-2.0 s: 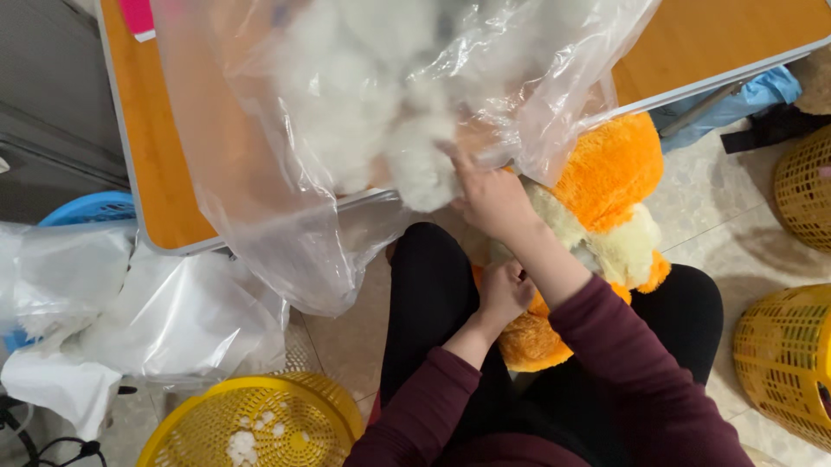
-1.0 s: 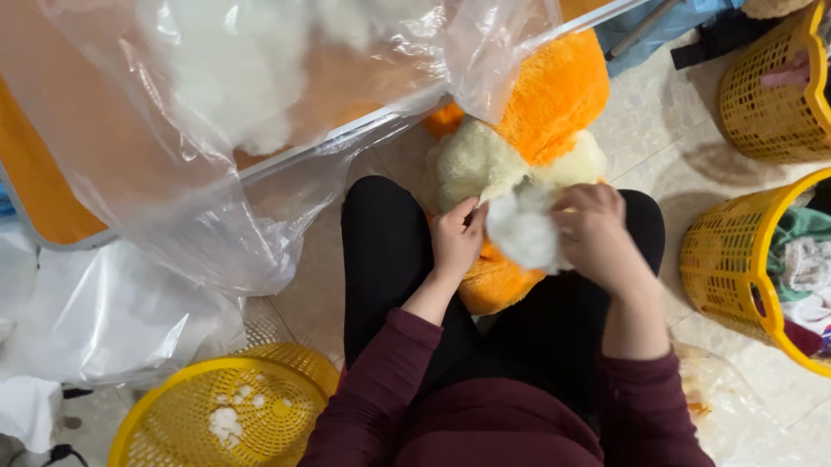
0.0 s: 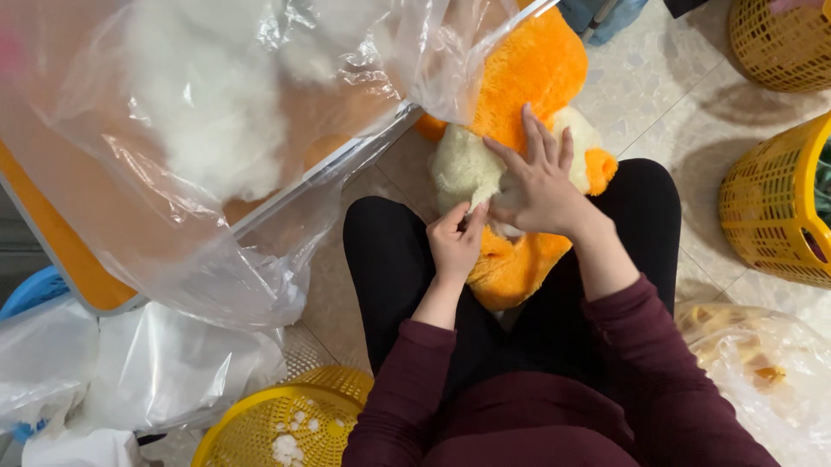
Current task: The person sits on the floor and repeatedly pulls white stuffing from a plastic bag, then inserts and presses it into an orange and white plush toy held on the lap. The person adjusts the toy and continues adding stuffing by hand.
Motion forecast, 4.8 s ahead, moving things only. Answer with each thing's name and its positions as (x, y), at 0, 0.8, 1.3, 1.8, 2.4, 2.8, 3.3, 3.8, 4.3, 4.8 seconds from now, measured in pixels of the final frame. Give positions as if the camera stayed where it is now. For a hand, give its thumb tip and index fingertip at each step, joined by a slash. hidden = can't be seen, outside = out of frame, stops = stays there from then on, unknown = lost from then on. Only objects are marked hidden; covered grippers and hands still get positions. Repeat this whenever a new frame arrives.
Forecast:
clear plastic bag of stuffing: (227, 123) (227, 123) (227, 123) (227, 123) (227, 123) (227, 123) (227, 123) (258, 124) (223, 129) (208, 158)
right hand: (493, 217)/(487, 144) (504, 147)/(477, 95) (492, 241)/(502, 219) (490, 234)/(490, 201) (485, 220)/(474, 217) (527, 226)/(507, 212) (375, 163)/(359, 136) (331, 108)/(326, 95) (374, 132)/(369, 124) (367, 148)/(343, 139)

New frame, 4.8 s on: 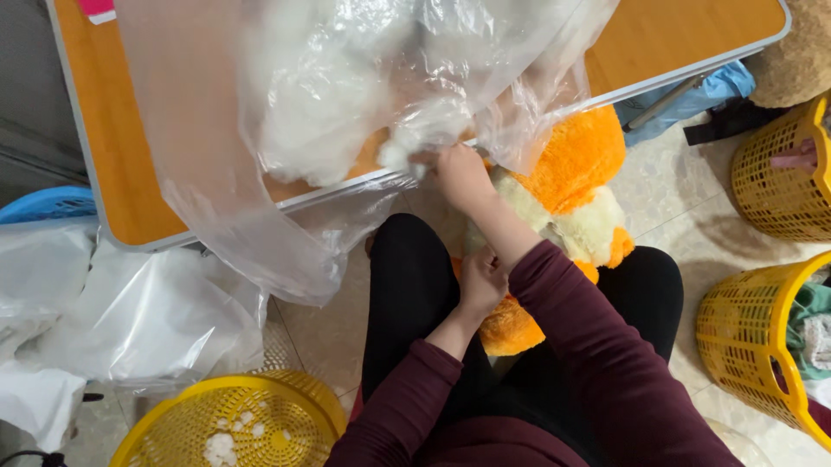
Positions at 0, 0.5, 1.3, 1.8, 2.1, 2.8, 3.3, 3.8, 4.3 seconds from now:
orange and white plush toy: (552, 221) (537, 256) (549, 224) (550, 226) (549, 224) (548, 231) (561, 231) stops
clump of white stuffing: (423, 132) (531, 218) (543, 245) hidden hidden hidden hidden hidden hidden
right hand: (433, 172)/(413, 157) (555, 242)/(556, 225) (515, 281)/(516, 263) (520, 287)/(511, 255) (528, 292)/(545, 259) (479, 299)/(502, 296) (502, 315)/(518, 266) (510, 286)/(512, 278) (580, 262)/(607, 232)

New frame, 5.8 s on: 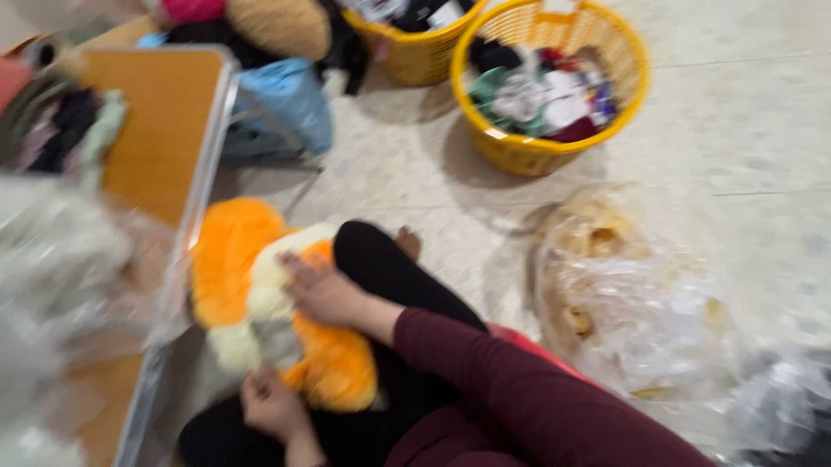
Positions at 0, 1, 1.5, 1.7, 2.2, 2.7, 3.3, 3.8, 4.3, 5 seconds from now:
orange and white plush toy: (279, 305) (261, 306) (257, 310) (259, 310) (256, 310) (247, 321) (233, 308) (202, 338) (245, 314) (245, 314)
clear plastic bag of stuffing: (65, 298) (65, 298) (65, 298) (65, 298) (65, 298) (65, 298) (65, 298) (65, 298) (107, 414) (76, 445)
left hand: (268, 365)/(262, 369) (260, 363)/(253, 362) (254, 365)/(255, 362) (254, 364)/(256, 363) (256, 366)/(256, 364) (226, 366)/(234, 364) (221, 346)/(229, 346) (197, 381)/(199, 363) (247, 339)/(248, 342) (241, 343)/(242, 347)
right hand: (298, 309)/(285, 284) (293, 289)/(290, 282) (285, 308)/(278, 294) (292, 358)/(298, 335) (288, 363)/(275, 335) (286, 348)/(266, 331) (276, 336)/(255, 327) (171, 445)/(133, 457) outside (140, 372)/(138, 355)

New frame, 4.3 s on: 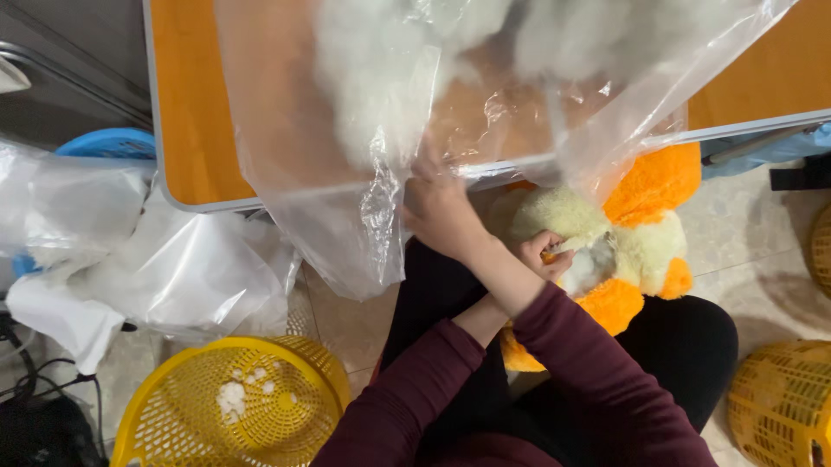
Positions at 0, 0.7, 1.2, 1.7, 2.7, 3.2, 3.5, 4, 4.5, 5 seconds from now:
orange and white plush toy: (604, 246) (615, 255) (618, 252) (631, 262) (611, 247) (615, 248) (600, 261) (599, 241) (605, 246) (601, 253)
clear plastic bag of stuffing: (435, 104) (436, 111) (427, 91) (427, 91) (436, 96) (433, 98) (437, 87) stops
large clump of white stuffing: hidden hidden (525, 131) (577, 184) (479, 163) (506, 132) (597, 193) (705, 270) (589, 235) hidden
left hand: (573, 254)/(561, 248) (575, 256)/(562, 250) (580, 257)/(566, 258) (576, 251)/(567, 246) (569, 247)/(561, 244) (566, 249)/(556, 246) (551, 236)/(553, 223) (558, 224)/(551, 232) (547, 235)/(545, 233) (562, 237)/(558, 240)
right hand: (406, 207)/(405, 178) (562, 187)/(574, 172) (526, 153)/(573, 119) (600, 219)/(606, 200) (454, 212)/(513, 153) (484, 164)/(501, 128) (584, 218)/(592, 199) (674, 290)/(702, 266) (554, 268)/(564, 256) (550, 255)/(553, 250)

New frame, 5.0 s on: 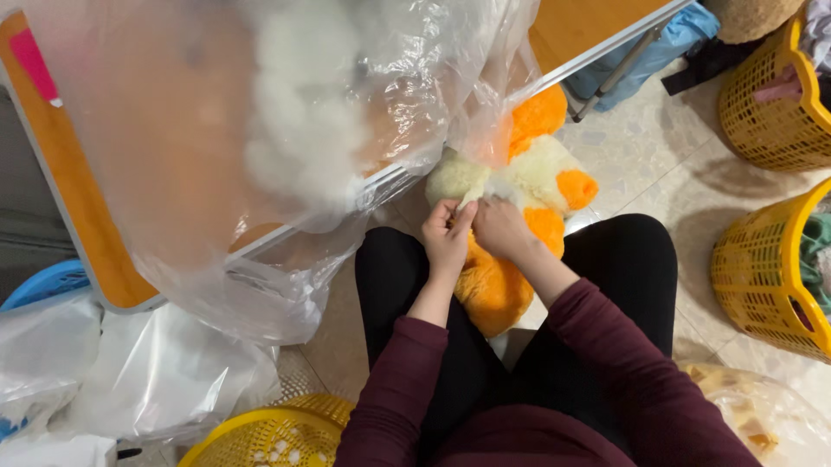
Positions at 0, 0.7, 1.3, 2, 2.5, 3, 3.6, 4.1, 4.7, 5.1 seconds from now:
left hand: (472, 203)/(471, 207) (474, 201)/(472, 207) (465, 201)/(466, 206) (493, 215)/(488, 221) (491, 218)/(481, 228) (485, 213)/(480, 224) (473, 206)/(471, 215) (482, 217)/(480, 226) (482, 213)/(478, 223) (477, 213)/(471, 224)
right hand: (476, 221)/(478, 216) (481, 230)/(478, 217) (476, 230)/(479, 202) (510, 203)/(533, 136) (528, 184)/(521, 128) (501, 212)/(527, 150) (495, 195)/(509, 147) (504, 178)/(494, 143) (502, 220)/(505, 149) (495, 234)/(503, 156)

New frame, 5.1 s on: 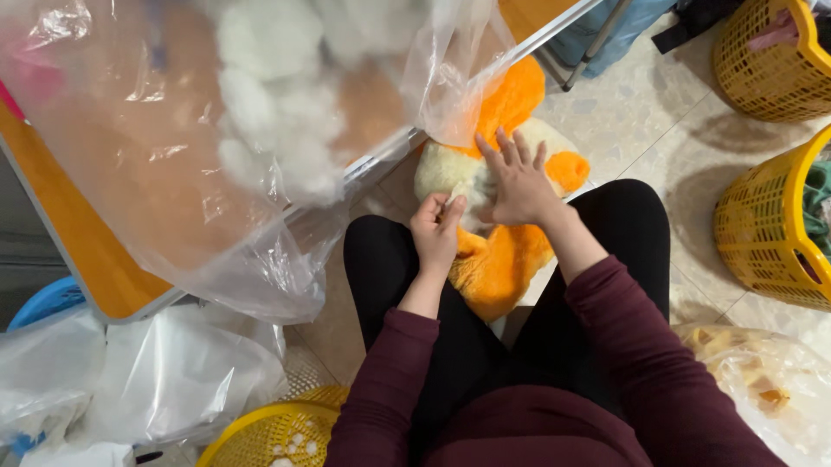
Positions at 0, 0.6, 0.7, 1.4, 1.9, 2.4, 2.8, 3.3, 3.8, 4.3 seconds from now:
left hand: (459, 199)/(456, 211) (468, 202)/(466, 209) (466, 200)/(464, 208) (464, 202)/(463, 209) (476, 208)/(466, 210) (473, 204)/(466, 212) (478, 209)/(468, 213) (477, 207)/(470, 212) (480, 211)/(472, 214) (479, 214)/(472, 219)
right hand: (482, 219)/(482, 140) (495, 168)/(490, 141) (486, 185)/(485, 132) (489, 180)/(475, 142) (498, 186)/(496, 146) (506, 199)/(513, 153) (523, 164)/(513, 141) (497, 182)/(509, 146) (510, 170)/(512, 151) (488, 167)/(487, 155)

